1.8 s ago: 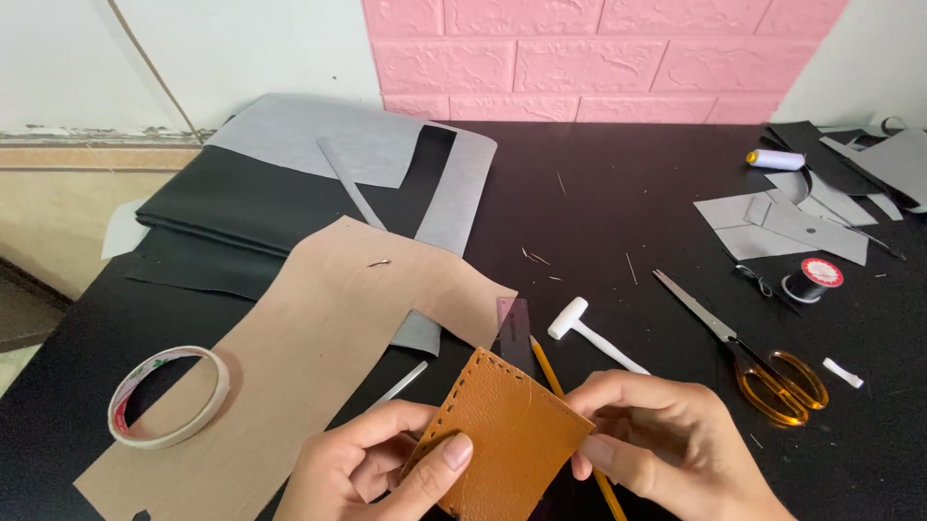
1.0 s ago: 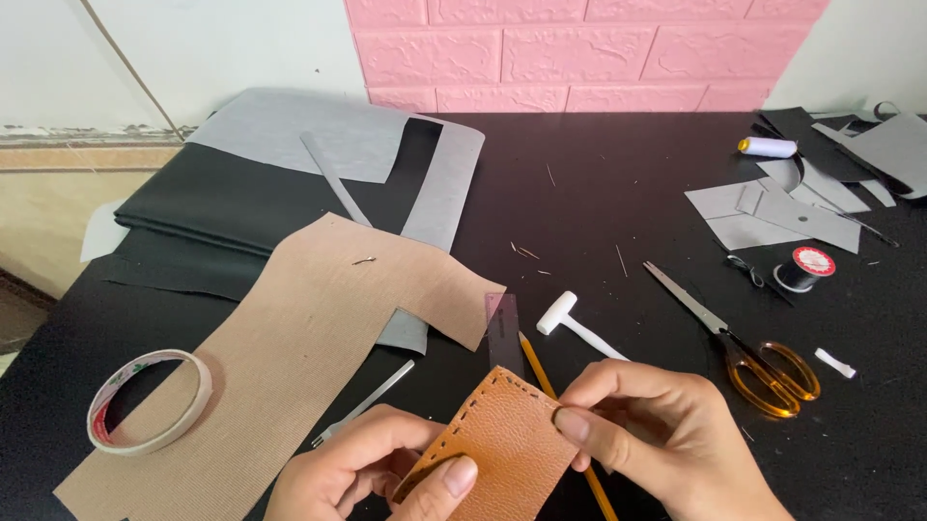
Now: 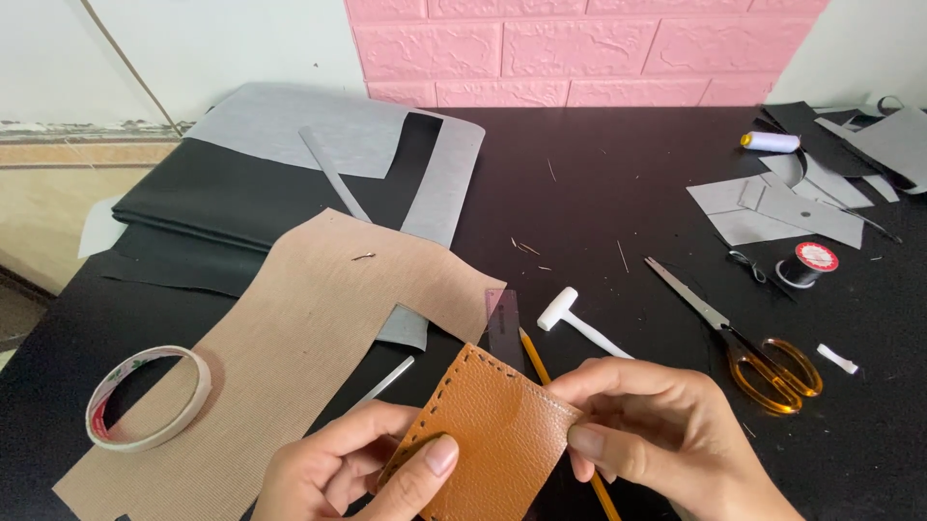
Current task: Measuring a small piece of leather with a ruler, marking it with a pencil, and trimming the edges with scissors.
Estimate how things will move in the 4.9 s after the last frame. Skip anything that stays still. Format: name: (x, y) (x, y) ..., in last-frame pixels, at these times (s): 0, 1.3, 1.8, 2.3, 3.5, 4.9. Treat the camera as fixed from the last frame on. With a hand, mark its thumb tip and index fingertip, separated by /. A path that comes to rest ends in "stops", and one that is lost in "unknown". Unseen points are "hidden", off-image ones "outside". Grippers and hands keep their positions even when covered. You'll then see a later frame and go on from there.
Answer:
small brown leather piece: (481, 437) (421, 443) (437, 453) (435, 454) (433, 456) (400, 491)
yellow pencil: (569, 421) (569, 421) (569, 421) (569, 421) (569, 421) (602, 371)
metal pronged stitching chisel: (369, 397) (369, 397) (369, 397) (369, 397) (395, 439) (330, 409)
left hand: (454, 448)/(460, 434) (409, 451)/(417, 422) (443, 488)/(433, 462) (395, 485)/(403, 470) (391, 410)/(384, 390) unknown
right hand: (572, 432)/(542, 400) (609, 358)/(613, 325) (611, 355)/(613, 344) (703, 291)/(691, 281) (494, 506)/(478, 486) (586, 384)/(575, 357)

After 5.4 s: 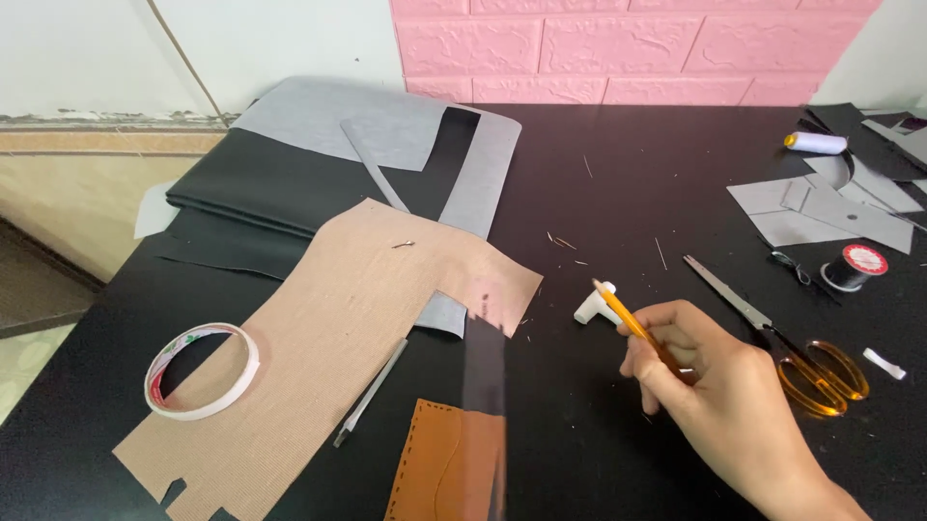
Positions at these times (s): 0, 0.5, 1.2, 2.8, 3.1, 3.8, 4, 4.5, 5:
translucent pink ruler: (511, 416) (468, 435) (472, 437) stops
yellow pencil: (663, 353) (619, 448) (606, 463) (615, 445) (615, 447) (614, 448) (615, 444) (659, 348) (585, 381)
right hand: (637, 347)/(629, 345) (562, 449)/(542, 439) (555, 473)/(507, 416) (560, 458)/(512, 403) (565, 458)/(513, 403) (559, 465)/(514, 404) (570, 456)/(516, 402) (637, 326)/(609, 273) (544, 377)/(533, 328)

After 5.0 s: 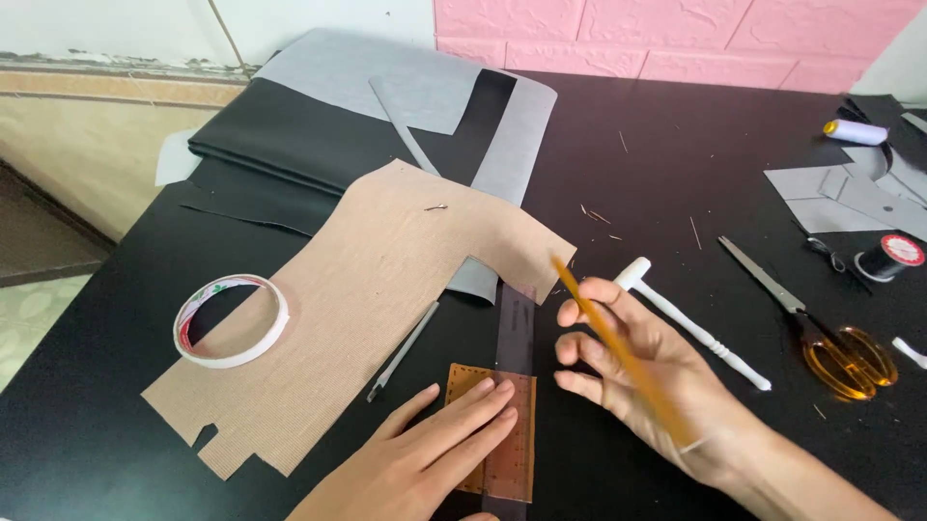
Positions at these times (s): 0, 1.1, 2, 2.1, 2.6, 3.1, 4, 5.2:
yellow pencil: (626, 355) (640, 313) (647, 322) (647, 322) (652, 353) (655, 352) (658, 376) (656, 368)
right hand: (585, 347)/(575, 300) (577, 337)/(566, 353) (568, 357)/(567, 358) (568, 356)/(568, 360) (564, 372)/(561, 384) (565, 372)/(561, 381) (564, 388)/(560, 399) (564, 387)/(558, 400)

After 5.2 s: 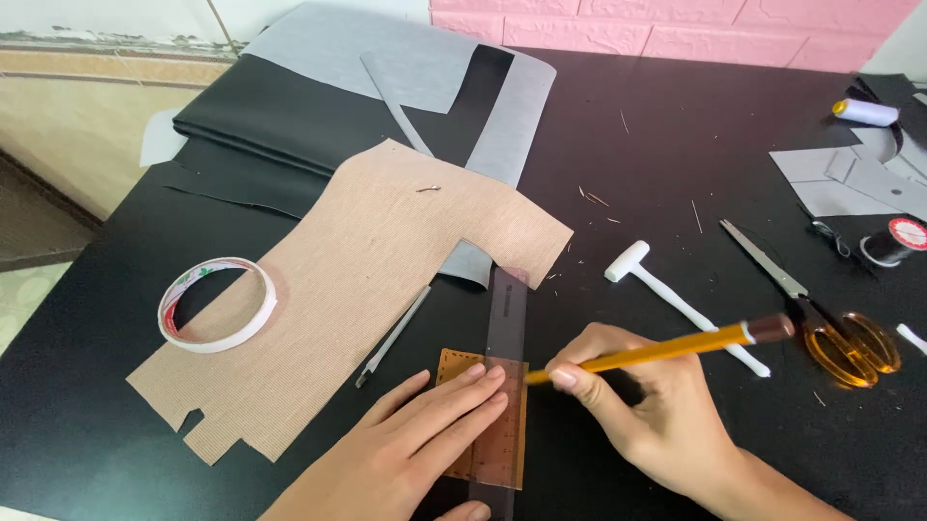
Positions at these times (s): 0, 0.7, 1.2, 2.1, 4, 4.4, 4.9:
translucent pink ruler: (501, 389) (501, 389) (501, 389) (501, 389) (373, 296) (320, 305) (359, 283)
yellow pencil: (652, 353) (645, 330) (629, 368) (597, 378) (629, 369) stops
left hand: (489, 503)/(507, 399) (489, 506)/(507, 400) (490, 502)/(507, 401) (491, 503)/(508, 400) (295, 520)/(286, 506) (313, 425)/(239, 461) (391, 349)/(343, 354)
right hand: (557, 372)/(550, 385) (559, 360)/(551, 376) (542, 422)/(540, 430) (531, 437)/(538, 453) (580, 382)/(561, 331) (598, 374)/(574, 347) (631, 348)/(613, 319)

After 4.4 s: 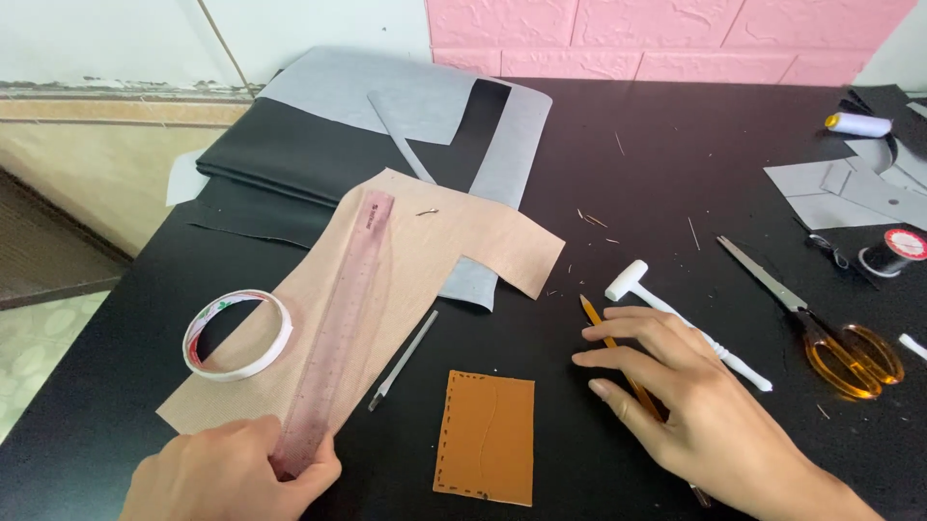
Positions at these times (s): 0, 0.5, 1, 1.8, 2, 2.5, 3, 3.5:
translucent pink ruler: (335, 330) (369, 311) stops
metal pronged stitching chisel: (404, 359) (404, 359) (440, 320) (496, 351) stops
left hand: (329, 444)/(261, 481) (401, 369)/(356, 375) (440, 334)/(442, 318) (494, 359)/(507, 338) (487, 353)/(500, 336) stops
right hand: (600, 388)/(576, 363) (631, 362)/(613, 334) (604, 397)/(582, 376) (579, 460)/(528, 430) (581, 462)/(527, 429) (584, 448)/(523, 424) (590, 447)/(520, 424) (580, 446)/(525, 423)

